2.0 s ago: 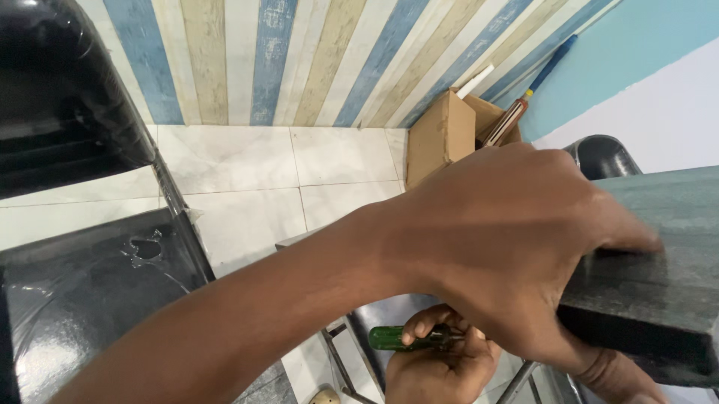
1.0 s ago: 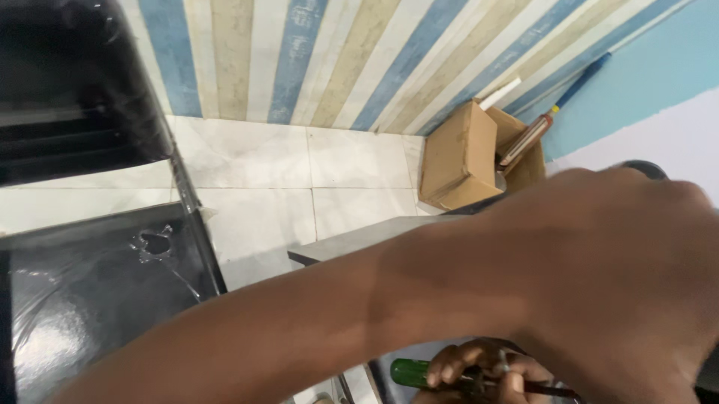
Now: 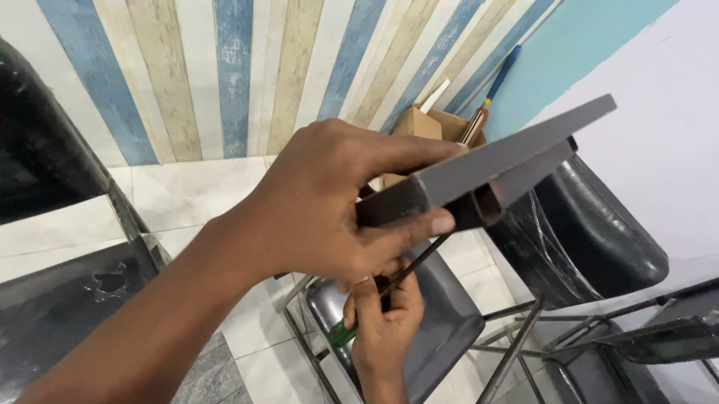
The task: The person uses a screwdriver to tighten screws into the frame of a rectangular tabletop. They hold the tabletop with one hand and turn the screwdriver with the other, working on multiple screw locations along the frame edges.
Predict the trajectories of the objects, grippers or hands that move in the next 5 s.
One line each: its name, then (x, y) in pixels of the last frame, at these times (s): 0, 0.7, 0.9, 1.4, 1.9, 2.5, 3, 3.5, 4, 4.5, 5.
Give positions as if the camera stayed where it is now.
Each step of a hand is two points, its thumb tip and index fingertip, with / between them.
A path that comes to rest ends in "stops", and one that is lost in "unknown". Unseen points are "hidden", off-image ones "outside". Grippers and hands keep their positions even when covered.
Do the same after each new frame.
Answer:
grey tabletop with black metal frame: (483, 174) (438, 181) (432, 191) (444, 224) (475, 285) (527, 326) (513, 319) (477, 310) (504, 290) (479, 289) (418, 275)
green-handled screwdriver: (382, 292) (410, 300) (354, 315) (332, 333) (340, 361) (348, 371) (343, 380) (326, 391) (424, 324) (392, 310) (342, 379)
left hand: (437, 232)/(456, 168) (401, 289)/(471, 131) (400, 312)/(487, 145) (388, 335)/(495, 195) (444, 392)/(566, 248) (448, 366)/(529, 249) (451, 337)/(513, 267) (440, 343)/(471, 287) (487, 356)/(505, 255) (427, 309)/(446, 233) (399, 260)/(401, 197)
right hand: (366, 274)/(368, 269) (420, 287)/(406, 276) (398, 281)/(392, 277) (367, 284)/(379, 271) (389, 311)/(409, 310) (389, 325)/(416, 324) (398, 339)/(371, 354) (384, 325)/(380, 325) (369, 305)/(380, 295) (360, 314)/(362, 300) (356, 356)/(347, 339)

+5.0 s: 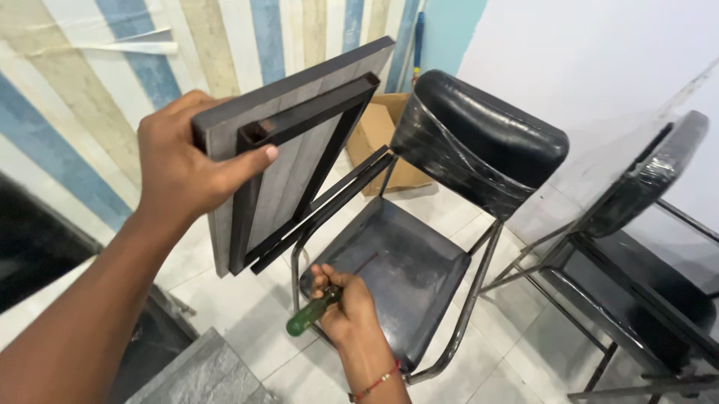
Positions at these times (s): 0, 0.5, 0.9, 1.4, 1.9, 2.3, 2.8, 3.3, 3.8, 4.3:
grey tabletop with black metal frame: (286, 157) (272, 171) (274, 160) (272, 149) (266, 145) (268, 138) (271, 138) (265, 139) (264, 143) (262, 144)
green-handled screwdriver: (328, 296) (305, 391) (297, 286) (290, 235) (277, 228) (276, 209) (267, 219) (274, 212) (243, 258) (291, 283)
small silver screw: hidden hidden (283, 244) (255, 202) (249, 201) (250, 201) (251, 202) (252, 202) (244, 195) (235, 185)
left hand: (268, 150)/(252, 114) (269, 144)/(246, 108) (262, 140)/(239, 112) (261, 129)/(238, 105) (258, 125)/(238, 101) (261, 126)/(238, 97) (262, 128)/(240, 99) (262, 127)/(239, 97) (258, 125)/(233, 95) (226, 117)/(196, 76)
right hand: (332, 276)/(322, 268) (277, 359)/(273, 351) (283, 250)/(287, 241) (261, 210)/(265, 204) (254, 207)/(257, 204) (255, 195)/(245, 213) (250, 200)/(256, 212) (249, 203)/(258, 208) (263, 198)/(243, 228) (299, 256)/(302, 238)

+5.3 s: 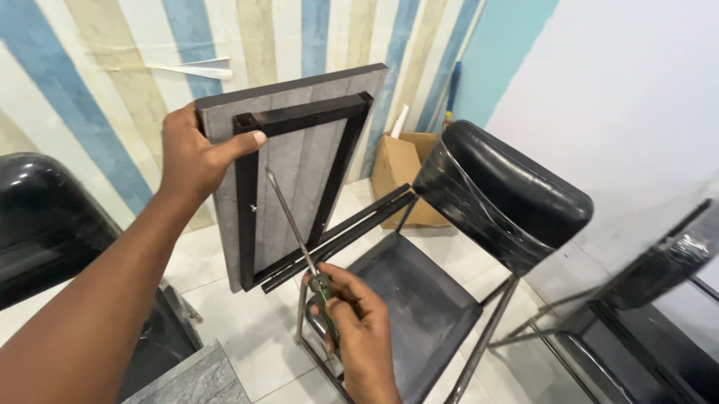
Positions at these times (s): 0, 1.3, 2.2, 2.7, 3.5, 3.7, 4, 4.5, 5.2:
grey tabletop with black metal frame: (292, 174) (300, 175) (306, 177) (300, 179) (297, 177) (301, 171) (297, 173) (297, 177) (293, 188)
green-handled screwdriver: (310, 264) (304, 286) (319, 275) (314, 270) (311, 276) (309, 270) (313, 262) (309, 272) (310, 279)
small silver screw: (253, 208) (258, 213) (268, 213) (261, 214) stops
left hand: (258, 140)/(248, 122) (260, 144)/(250, 127) (272, 144)/(263, 130) (268, 145)/(259, 131) (266, 147)/(254, 132) (266, 146)/(254, 131) (268, 146)/(258, 131) (274, 148)/(260, 133) (262, 155)/(247, 137)
right hand: (333, 302)/(321, 269) (313, 319)/(315, 287) (328, 310)/(334, 282) (336, 286)/(332, 291) (333, 285)/(310, 307) (323, 291)/(320, 291) (329, 302)/(327, 275) (319, 308)/(324, 282) (322, 301)/(319, 298)

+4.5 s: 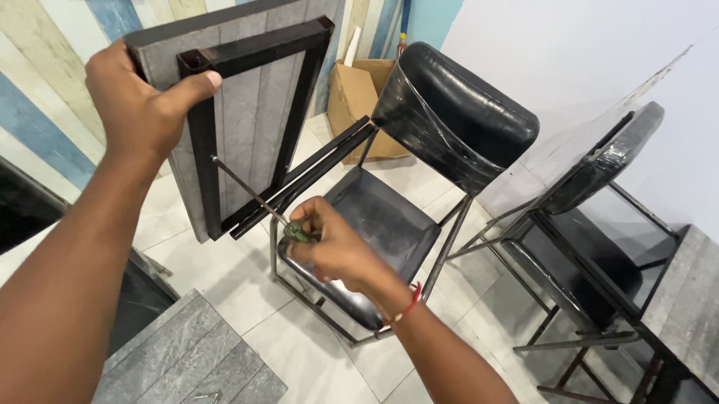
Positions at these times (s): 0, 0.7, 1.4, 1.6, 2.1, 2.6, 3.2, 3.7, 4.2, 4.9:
grey tabletop with black metal frame: (245, 112) (242, 127) (248, 126) (250, 118) (251, 124) (246, 124) (244, 117) (249, 109) (251, 118) (251, 111)
green-handled screwdriver: (275, 213) (277, 220) (283, 210) (286, 210) (277, 219) (275, 204) (277, 212) (273, 225) (284, 192) (287, 206)
left hand: (211, 79)/(190, 62) (199, 90)/(176, 68) (204, 90)/(191, 68) (217, 87)/(197, 67) (221, 89)/(193, 73) (220, 94)/(192, 77) (214, 91)/(190, 76) (218, 91)/(193, 74) (220, 95)/(195, 77) (217, 88)/(199, 65)
right hand: (291, 247)/(292, 222) (292, 239)/(289, 237) (301, 228)/(301, 221) (305, 230)/(307, 225) (295, 239)/(299, 231) (304, 240)/(305, 215) (294, 233)/(291, 213) (283, 257)/(269, 250) (316, 214)/(307, 192) (307, 232)/(317, 218)

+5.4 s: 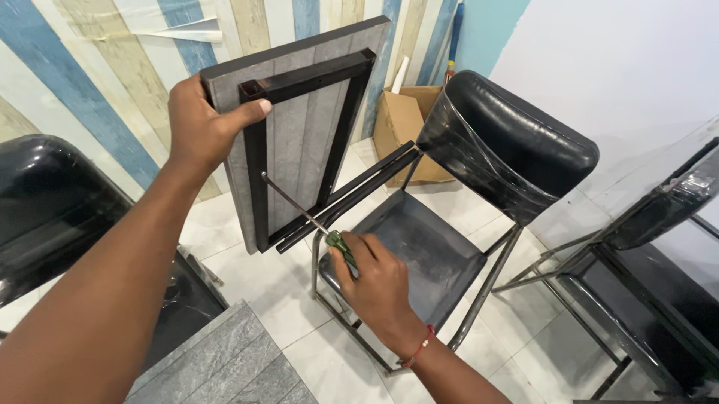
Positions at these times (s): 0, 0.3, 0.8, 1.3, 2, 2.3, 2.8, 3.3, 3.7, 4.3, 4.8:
right hand: (332, 249)/(341, 235) (331, 247)/(341, 233) (332, 245)/(343, 231) (341, 244)/(347, 230) (333, 253)/(343, 239) (332, 251)/(342, 236) (331, 253)/(341, 239) (330, 251)/(341, 236) (341, 230)/(335, 242) (327, 245)/(332, 234) (324, 241)/(331, 232)

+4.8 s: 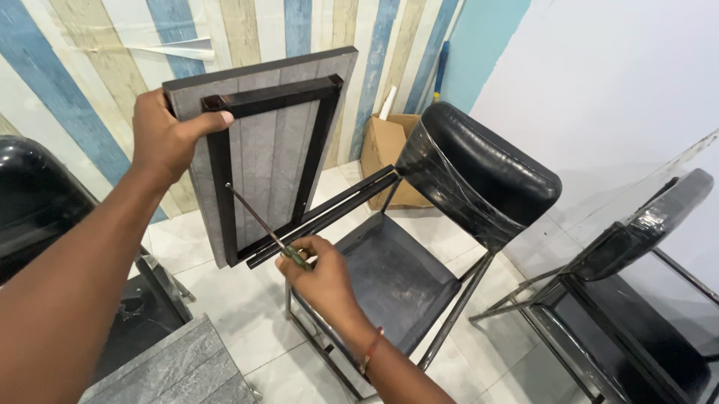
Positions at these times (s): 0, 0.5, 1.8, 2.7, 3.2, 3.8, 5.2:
grey tabletop with black metal frame: (264, 155) (264, 149) (264, 152) (260, 153) (257, 154) (256, 154) (261, 169)
left hand: (225, 121)/(222, 106) (224, 121)/(216, 106) (227, 124)/(220, 109) (228, 124)/(221, 110) (229, 126)/(219, 113) (232, 127)/(224, 112) (246, 129)/(229, 108)
right hand: (283, 255)/(292, 246) (279, 251)/(268, 260) (273, 269)/(281, 254) (279, 257)/(273, 257) (282, 262)/(300, 246) (286, 259)/(272, 276) (268, 264)/(270, 264)

